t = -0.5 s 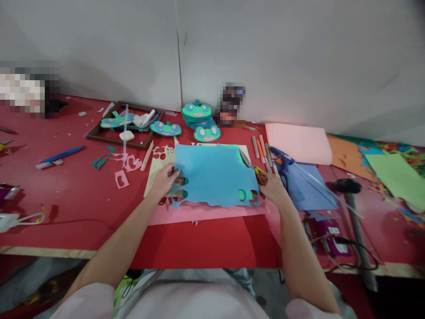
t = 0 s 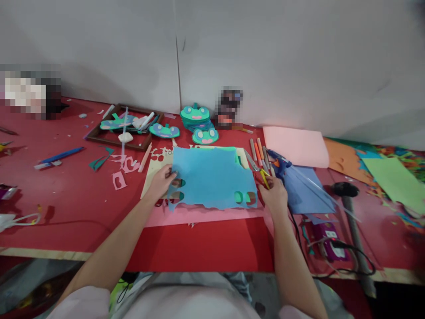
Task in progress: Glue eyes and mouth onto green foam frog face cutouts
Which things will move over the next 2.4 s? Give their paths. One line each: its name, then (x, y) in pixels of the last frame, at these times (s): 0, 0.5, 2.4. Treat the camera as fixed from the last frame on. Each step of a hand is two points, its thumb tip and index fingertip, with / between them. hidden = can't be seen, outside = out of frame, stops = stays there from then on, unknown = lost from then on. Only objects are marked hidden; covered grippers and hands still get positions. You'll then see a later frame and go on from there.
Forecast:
large light blue sheet with cut-out holes: (212, 178) (212, 178) (214, 147)
scissors with red and yellow handles: (260, 174) (271, 169) (271, 179)
left hand: (179, 173)/(178, 170) (176, 170)/(176, 166) (195, 123)/(198, 124)
right hand: (261, 184)/(265, 177) (263, 179)/(262, 176) (264, 179)/(255, 186)

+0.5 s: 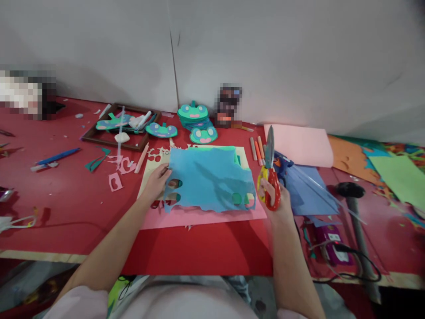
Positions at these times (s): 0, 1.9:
large light blue sheet with cut-out holes: (210, 179) (211, 147)
scissors with red and yellow handles: (269, 172) (269, 183)
left hand: (173, 171)/(173, 167) (191, 123)/(194, 123)
right hand: (262, 181)/(262, 178) (263, 181)/(254, 187)

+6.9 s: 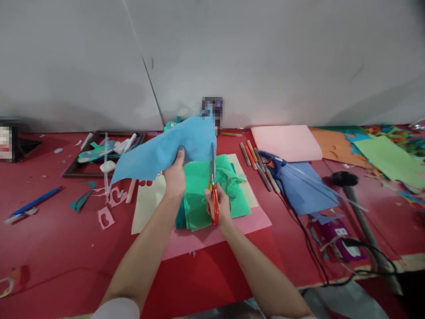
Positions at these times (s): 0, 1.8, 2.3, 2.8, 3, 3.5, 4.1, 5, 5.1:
large light blue sheet with cut-out holes: (171, 147) (182, 151) (181, 151) (150, 146) (136, 144) (128, 144) (133, 143) (128, 145) (123, 145)
scissors with red and yellow handles: (213, 186) (222, 184) (222, 184) (211, 184) (216, 188) (213, 192) (214, 192) (218, 190) (223, 187)
left hand: (182, 147)/(172, 141) (194, 153)/(183, 146) (193, 153)/(184, 146) unknown
right hand: (204, 190)/(210, 195) (214, 186)/(214, 192) (213, 185)/(214, 192) (210, 191)/(206, 196) (224, 194)/(211, 202) (220, 202)/(214, 206) (221, 202)/(214, 206) (224, 200)/(219, 205) (229, 194)/(219, 200)

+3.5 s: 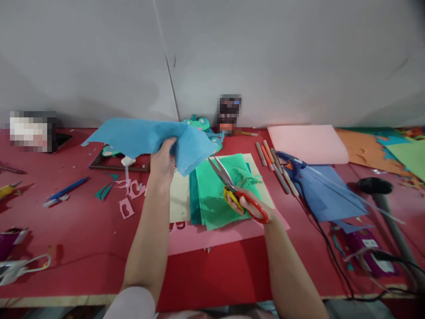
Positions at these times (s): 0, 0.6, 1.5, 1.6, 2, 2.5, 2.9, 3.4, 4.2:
large light blue sheet with cut-out holes: (151, 139) (156, 138) (152, 139) (148, 140) (134, 136) (131, 135) (140, 133) (226, 181) (231, 169)
scissors with red and yellow handles: (232, 190) (233, 189) (237, 188) (241, 186) (247, 178) (251, 176) (236, 178) hidden hidden
left hand: (175, 136)/(170, 128) (181, 139)/(175, 129) (175, 137)/(168, 128) (173, 134)/(164, 125) (177, 136)/(160, 123) (167, 131)/(146, 115) (175, 133)/(157, 120) (210, 192)/(214, 174) (206, 158)/(207, 157)
right hand: (241, 200)/(232, 204) (242, 200)/(232, 203) (244, 198)/(236, 203) (249, 192)/(236, 198) (248, 178)/(240, 189) (241, 181)/(248, 176) (249, 178)/(246, 173) (288, 171)/(256, 167) (260, 173)/(257, 167)

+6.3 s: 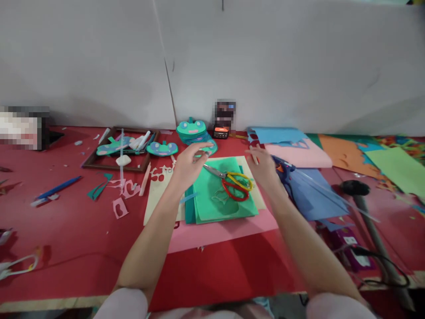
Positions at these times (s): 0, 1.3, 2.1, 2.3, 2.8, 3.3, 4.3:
scissors with red and yellow handles: (228, 179) (228, 179) (226, 178) (238, 170) (252, 174) stops
small light blue strip: (188, 198) (219, 184) (223, 200) (223, 200) (222, 198) (208, 186) (211, 189)
left hand: (207, 155)/(215, 146) (213, 189)/(214, 189) (220, 203)/(221, 202) (220, 203)/(221, 203) (219, 200)/(221, 199) (208, 185)/(209, 185) (208, 184)/(210, 190)

